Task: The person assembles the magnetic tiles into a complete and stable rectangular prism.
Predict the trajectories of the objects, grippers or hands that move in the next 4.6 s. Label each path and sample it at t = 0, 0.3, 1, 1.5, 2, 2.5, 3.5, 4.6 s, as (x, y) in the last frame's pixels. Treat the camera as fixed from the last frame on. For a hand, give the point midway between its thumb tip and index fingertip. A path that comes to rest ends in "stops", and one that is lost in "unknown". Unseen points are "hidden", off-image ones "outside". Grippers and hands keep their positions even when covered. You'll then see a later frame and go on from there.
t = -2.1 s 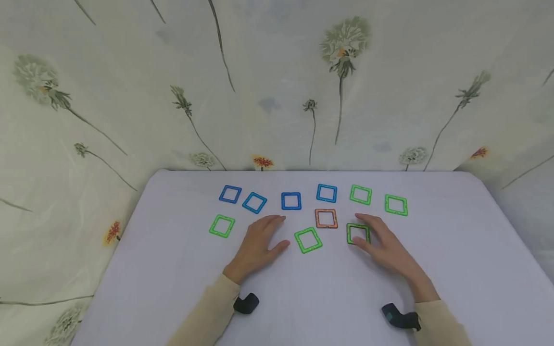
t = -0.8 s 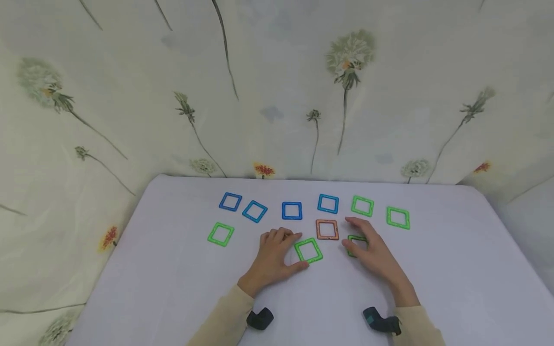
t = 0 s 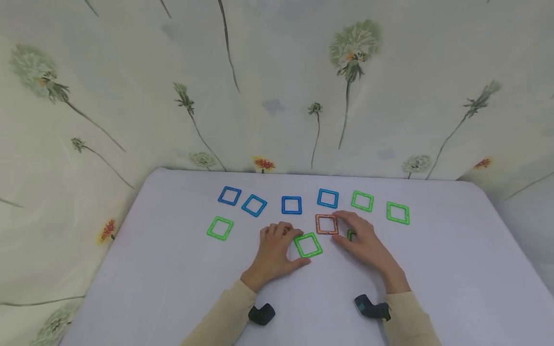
green square magnetic tile: (308, 245) (308, 244) (303, 240) (299, 236) stops
orange square magnetic tile: (326, 224) (327, 225) (327, 224) (327, 225) (327, 231) (326, 232) (322, 234) (320, 235)
left hand: (315, 242) (315, 242) (309, 237) (305, 233) stops
right hand: (341, 224) (338, 224) (333, 225) (334, 224) (334, 229) (334, 231) (330, 234) (328, 237)

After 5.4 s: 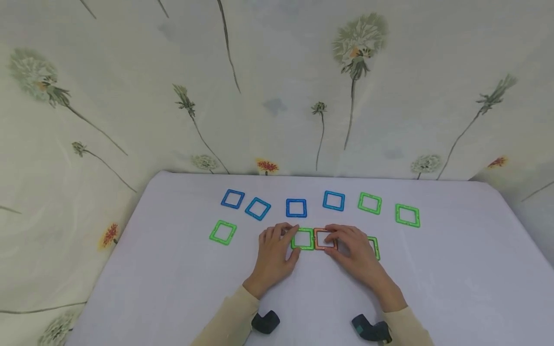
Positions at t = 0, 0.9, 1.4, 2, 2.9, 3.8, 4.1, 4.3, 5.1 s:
green square magnetic tile: (222, 233) (222, 233) (222, 233) (222, 233) (222, 232) (233, 228) (237, 228) (237, 228) (257, 229)
left hand: (308, 234) (308, 234) (295, 228) (249, 219) (239, 226) (249, 220) (251, 222) (251, 222) (270, 226)

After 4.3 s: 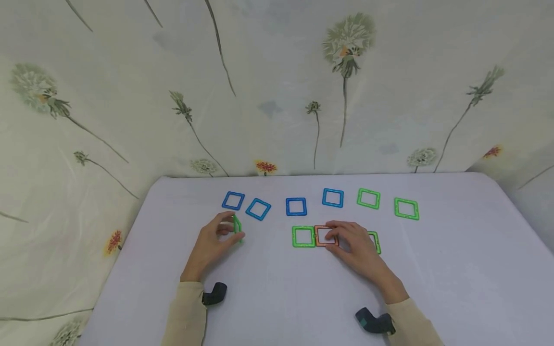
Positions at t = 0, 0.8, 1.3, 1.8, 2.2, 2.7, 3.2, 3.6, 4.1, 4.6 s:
green square magnetic tile: (238, 229) (258, 229) (270, 229) (278, 229) (284, 229) (285, 229) (288, 230) stops
left hand: (252, 222) (271, 226) (284, 228) (291, 228) (297, 228) (296, 230) (300, 238) (303, 238) stops

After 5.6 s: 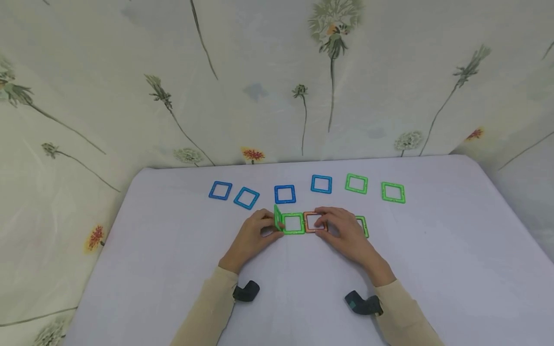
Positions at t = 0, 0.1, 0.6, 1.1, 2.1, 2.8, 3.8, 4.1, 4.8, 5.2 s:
right hand: (325, 228) (326, 228) (325, 228) (325, 227) (327, 228) (327, 219) (302, 200) (301, 198) (302, 202) (303, 203)

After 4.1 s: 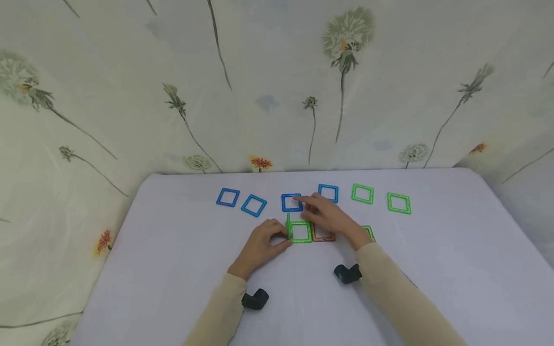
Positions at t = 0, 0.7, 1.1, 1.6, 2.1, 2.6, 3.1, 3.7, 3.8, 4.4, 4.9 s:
dark blue square magnetic tile: (292, 203) (294, 203) (295, 205) (298, 201) (298, 203) (299, 205) (301, 207) (301, 211) (301, 211) (300, 213) (299, 216)

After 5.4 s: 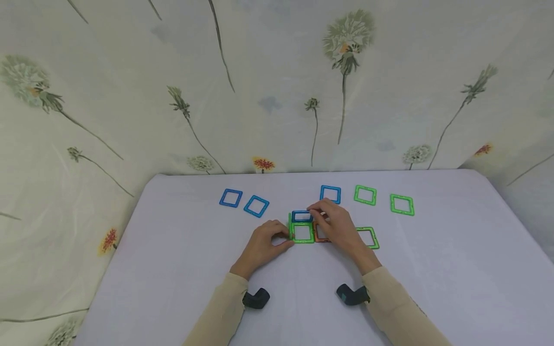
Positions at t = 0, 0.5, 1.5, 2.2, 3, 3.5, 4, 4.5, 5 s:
right hand: (319, 211) (318, 212) (318, 212) (333, 211) (368, 215) (374, 222) (372, 228) (374, 229) (378, 222)

